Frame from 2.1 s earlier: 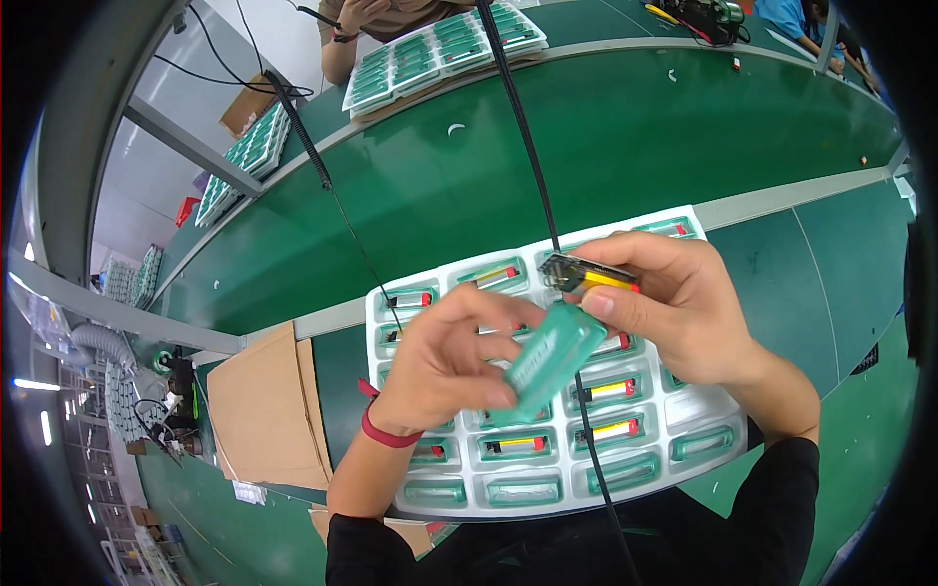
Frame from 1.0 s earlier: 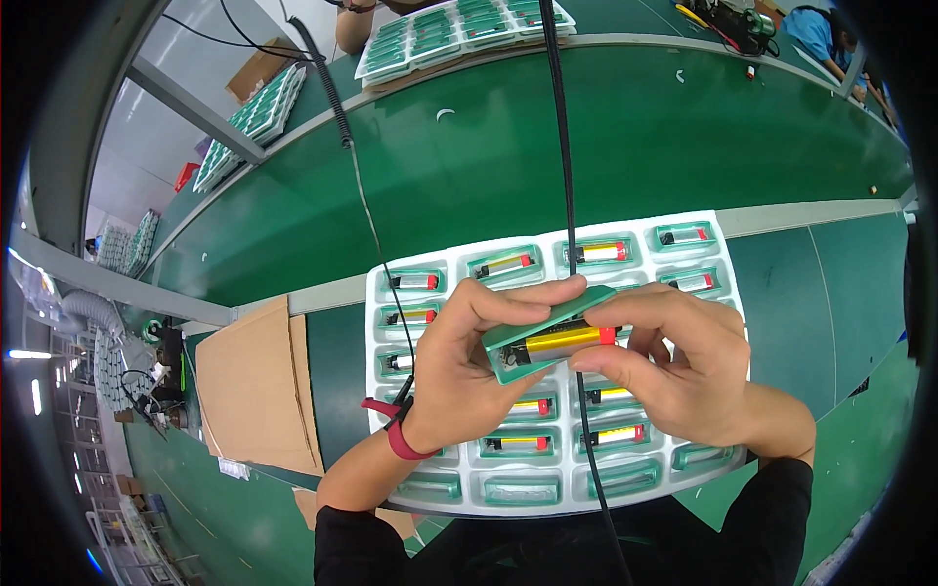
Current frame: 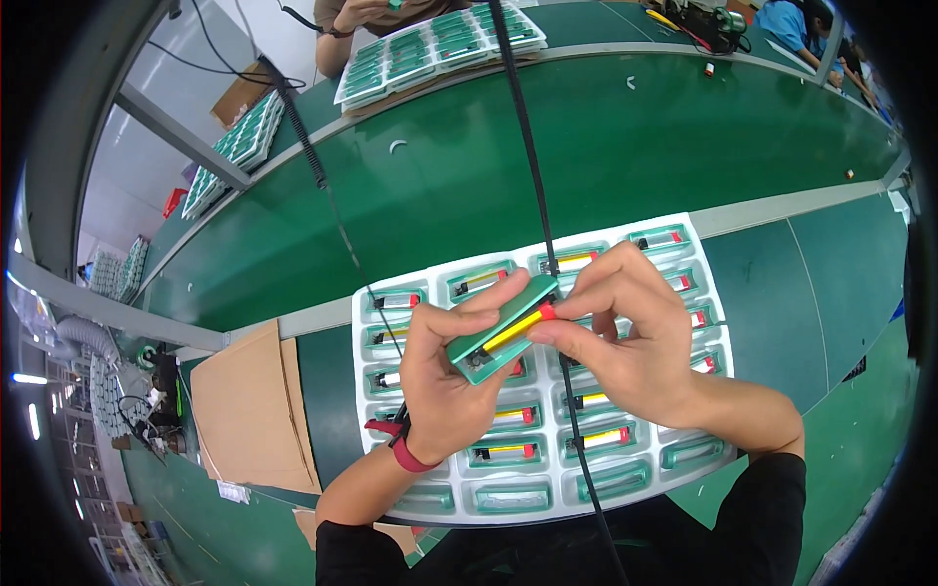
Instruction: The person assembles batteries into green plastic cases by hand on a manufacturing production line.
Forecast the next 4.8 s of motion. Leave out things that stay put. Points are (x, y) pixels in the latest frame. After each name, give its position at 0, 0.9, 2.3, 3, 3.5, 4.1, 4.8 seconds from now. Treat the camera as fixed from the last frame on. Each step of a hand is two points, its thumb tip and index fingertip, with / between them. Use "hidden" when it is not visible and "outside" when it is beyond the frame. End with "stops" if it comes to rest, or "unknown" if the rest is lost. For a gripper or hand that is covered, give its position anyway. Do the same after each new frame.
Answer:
green plastic case: (503, 328) (500, 311) (505, 314) (535, 346) (522, 398) (525, 374) (702, 418)
yellow and silver battery with red end: (513, 330) (505, 315) (510, 317) (514, 348) (518, 377) (633, 408) (701, 422)
left hand: (527, 350)/(491, 323) (520, 328)/(489, 300) (522, 333)/(496, 302) (482, 355)/(484, 309) (486, 385)/(463, 369) (482, 377)/(450, 339) (355, 352)/(357, 331)
right hand: (541, 336)/(556, 314) (544, 328)/(551, 298) (543, 314)/(555, 287) (571, 333)/(569, 289) (589, 376)/(582, 366) (598, 361)/(584, 329) (716, 421)/(721, 397)

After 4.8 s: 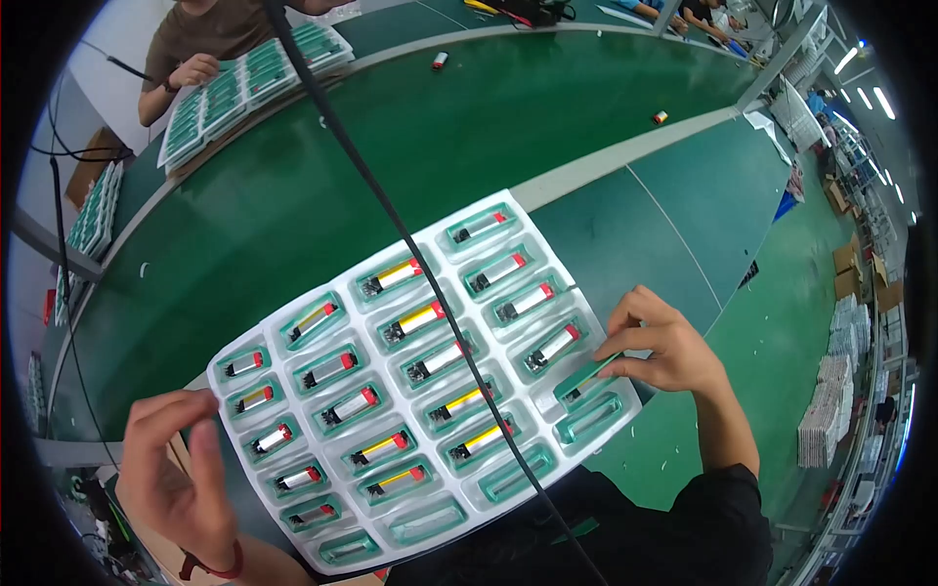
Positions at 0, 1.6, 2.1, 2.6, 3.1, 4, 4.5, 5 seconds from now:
green plastic case: (585, 382) (562, 384) stops
yellow and silver battery with red end: (586, 385) (566, 379) stops
green plastic case: (349, 549) (341, 549) (268, 401) (221, 407) (262, 443) (230, 401) (289, 354) (328, 361)
yellow and silver battery with red end: (660, 117) hidden (375, 346) (359, 306) (349, 351) (331, 324) (351, 335) (350, 351)
left hand: (204, 426)/(196, 406) (346, 564)/(331, 537) (293, 435)/(231, 395) (202, 363)/(208, 340) (312, 407)/(296, 392) (291, 409)/(225, 350) (321, 365)/(284, 309) (365, 378)/(336, 302)

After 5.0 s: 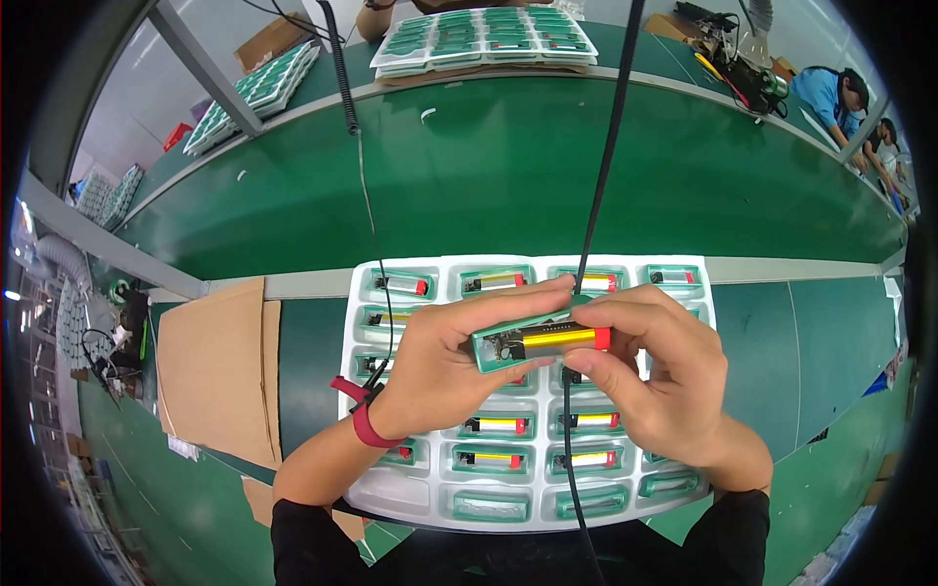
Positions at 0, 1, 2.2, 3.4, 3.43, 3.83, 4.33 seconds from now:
green plastic case: (528, 338) (527, 334) (546, 392) (390, 474) (382, 473) (386, 492) (382, 490)
yellow and silver battery with red end: (554, 340) (533, 336) (545, 373) (388, 481) (379, 478) (392, 493) (381, 489)
left hand: (547, 368)/(567, 293) (542, 358)/(563, 297) (495, 364)/(492, 328) (379, 485)/(400, 451) (373, 490)/(386, 453) (377, 511)/(384, 478) (372, 483)/(372, 463)
right hand: (575, 363)/(586, 317) (560, 345)/(585, 307) (603, 395)/(610, 379) (684, 360)/(687, 328) (734, 308)/(732, 288) (775, 266)/(777, 262) (779, 269)/(784, 255)

